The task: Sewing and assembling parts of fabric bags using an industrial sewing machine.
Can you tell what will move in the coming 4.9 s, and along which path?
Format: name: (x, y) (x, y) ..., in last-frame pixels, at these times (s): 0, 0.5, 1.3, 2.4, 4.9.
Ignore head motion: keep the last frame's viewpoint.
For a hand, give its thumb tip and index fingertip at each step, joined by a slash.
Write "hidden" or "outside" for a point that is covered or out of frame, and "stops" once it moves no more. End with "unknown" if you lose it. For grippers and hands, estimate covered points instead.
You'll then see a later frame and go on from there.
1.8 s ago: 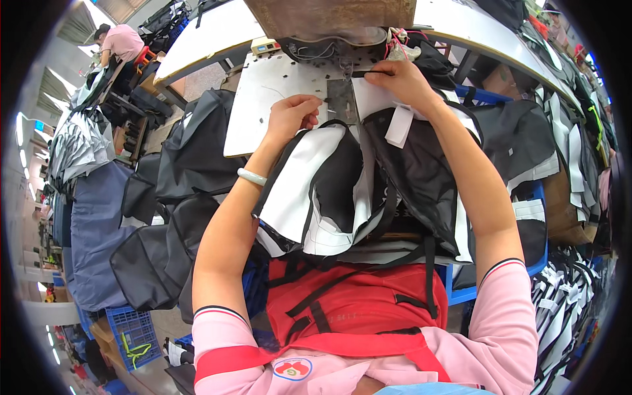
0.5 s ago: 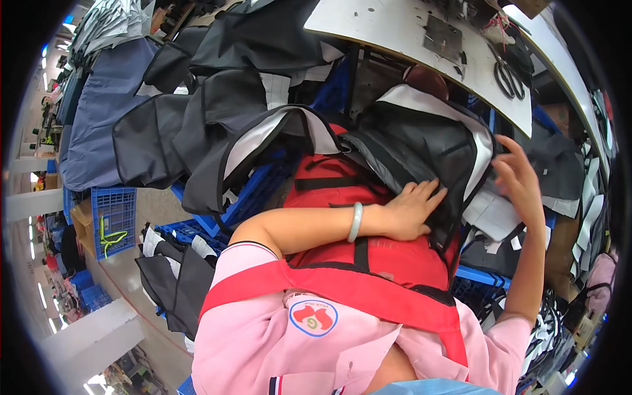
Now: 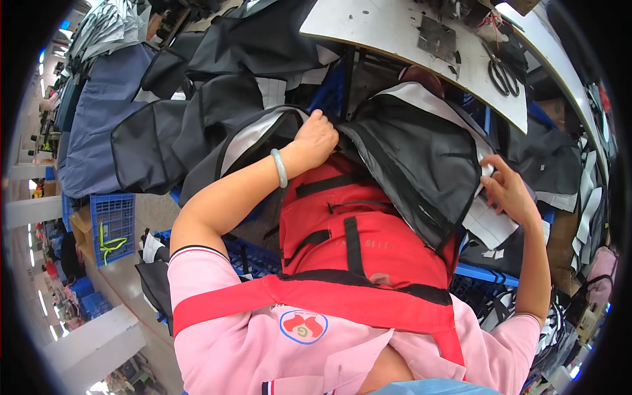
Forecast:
black bag shell with white trim: (415, 158) (433, 157) (527, 252) (503, 148) hidden
black bag shell with white trim: (232, 128) (218, 137) (453, 100) (362, 58) (373, 114)
left hand: (332, 143)/(327, 137) (323, 151)/(322, 147) (486, 167)/(491, 164) (445, 31)/(439, 31) (408, 83)/(404, 75)
right hand: (483, 178)/(481, 167) (511, 197)/(518, 185) (518, 217)/(518, 179) (470, 46)/(468, 49) unknown

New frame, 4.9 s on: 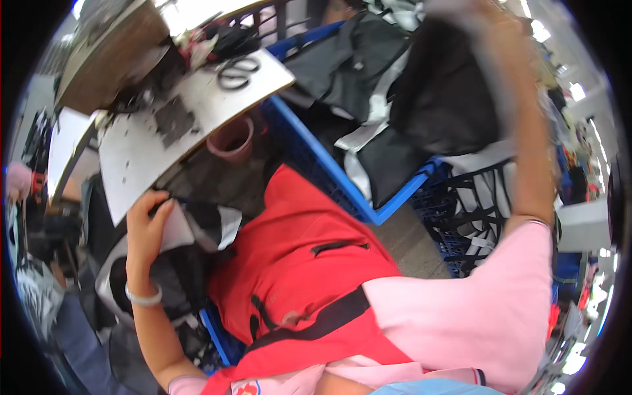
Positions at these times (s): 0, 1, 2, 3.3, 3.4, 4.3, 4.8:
black bag shell with white trim: (173, 252) (150, 289) (200, 323) (179, 302) (178, 301) (169, 250) (171, 251)
left hand: (167, 206)/(163, 201) (146, 251)/(141, 246) (184, 252)/(184, 249) (143, 207)/(146, 204) (145, 205)/(148, 202) (145, 127)/(145, 123) (147, 126)/(146, 123)

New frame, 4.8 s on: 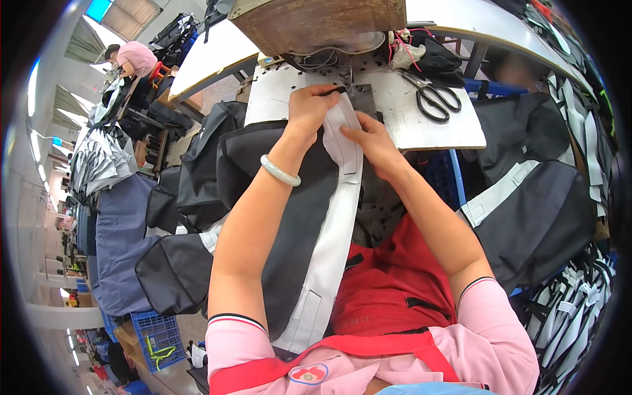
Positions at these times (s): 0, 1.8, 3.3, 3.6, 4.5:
black bag shell with white trim: (296, 227) (175, 293) (337, 314) (346, 284) (370, 228)
right hand: (343, 126)/(338, 122) (284, 265)/(278, 249) (406, 239)/(383, 213) (375, 214)/(378, 199) (377, 111)/(380, 109)

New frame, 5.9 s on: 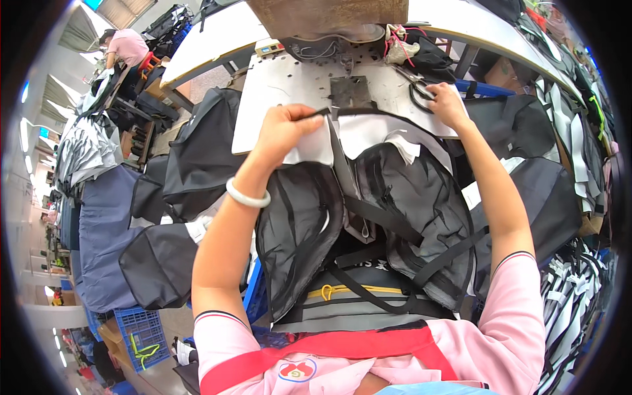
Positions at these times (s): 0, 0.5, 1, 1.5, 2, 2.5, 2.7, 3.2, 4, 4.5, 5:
black bag shell with white trim: (360, 227) (350, 238) (346, 243) (350, 235) (358, 224) (355, 232) (355, 237) (407, 239) (518, 124) (489, 144) (489, 144)
black-handled scissors: (420, 91) (420, 100) (358, 176) (390, 136) (422, 91) (430, 96) stops
left hand: (319, 122)/(319, 118) (316, 153)/(318, 145) (320, 144)/(321, 136) (328, 121)/(328, 116) (339, 79)/(335, 76) (342, 97)/(338, 94) (296, 167)/(289, 153) (283, 234)/(274, 219) (438, 183)/(440, 174) (351, 248)/(351, 245) (364, 242)/(357, 243)
right hand: (429, 99)/(425, 85) (438, 116)/(437, 106) (357, 203)/(370, 180) (388, 145)/(390, 141) (428, 100)/(428, 92) (427, 133)/(424, 120) (430, 185)/(440, 165) (487, 210)/(489, 197) (542, 167)/(544, 163) (524, 162)/(525, 151) (442, 197)/(436, 191)

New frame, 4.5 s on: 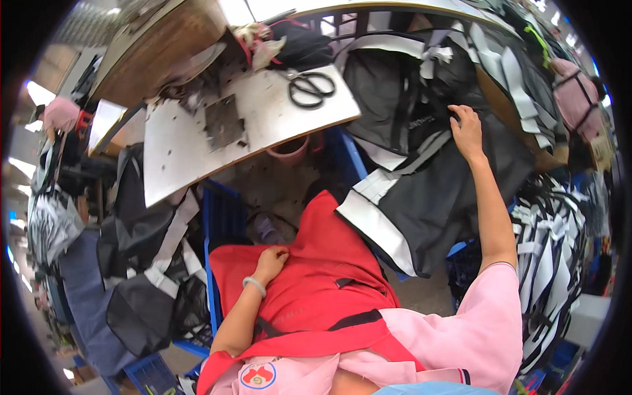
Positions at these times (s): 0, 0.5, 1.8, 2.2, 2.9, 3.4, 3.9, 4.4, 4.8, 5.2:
black bag shell with white trim: (143, 311) (143, 311) (139, 305) (145, 312) (186, 344) (172, 365) stops
black bag shell with white trim: (138, 217) (138, 217) (138, 217) (138, 217) (138, 217) (138, 217) (140, 221) (185, 280) (205, 293) (197, 297)
left hand: (288, 253)/(289, 250) (296, 246)/(291, 248) (159, 296)/(143, 302) (179, 321)/(176, 323) (253, 316)/(231, 314) (207, 262)/(205, 253) (166, 211)/(155, 206) (238, 342)/(231, 331) (238, 332)/(243, 332) (238, 332)/(246, 329)
right hand: (457, 121)/(456, 109) (356, 187)/(348, 182) (323, 202)/(322, 200) (311, 204)/(310, 203) (311, 205)/(311, 203) (312, 206)/(312, 204) (311, 209)/(310, 207) (246, 235)/(241, 227) (248, 247)/(256, 251) (238, 294)/(248, 291)

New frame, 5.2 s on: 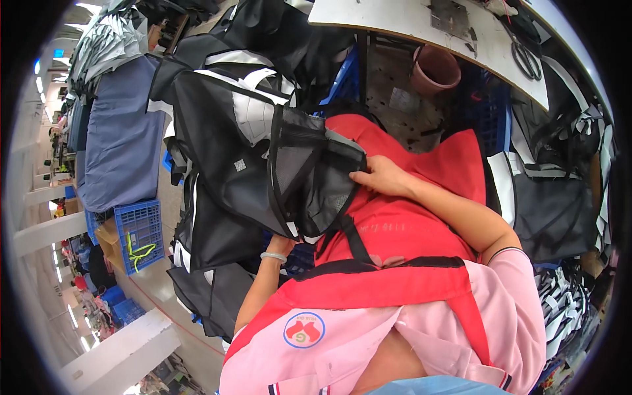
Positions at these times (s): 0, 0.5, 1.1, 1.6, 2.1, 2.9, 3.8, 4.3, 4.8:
black bag shell with white trim: (272, 158) (262, 172) (342, 149) (302, 193) (398, 154) (406, 149) (381, 173) (432, 165) (449, 120)
left hand: (287, 219)/(297, 219) (304, 202)/(308, 189) (339, 219)/(342, 203) (217, 126)/(214, 110) (438, 195)/(406, 200) (406, 206)/(396, 202) (441, 126)/(432, 132) (505, 86)/(503, 86) (484, 25)/(479, 23)
right hand: (351, 175)/(358, 178) (351, 183)/(345, 168) (477, 125)/(475, 112) (453, 203)/(445, 196) (525, 91)/(521, 73) (504, 106)/(496, 98) (450, 135)/(442, 117) (502, 82)/(492, 92) (498, 45)/(495, 50)

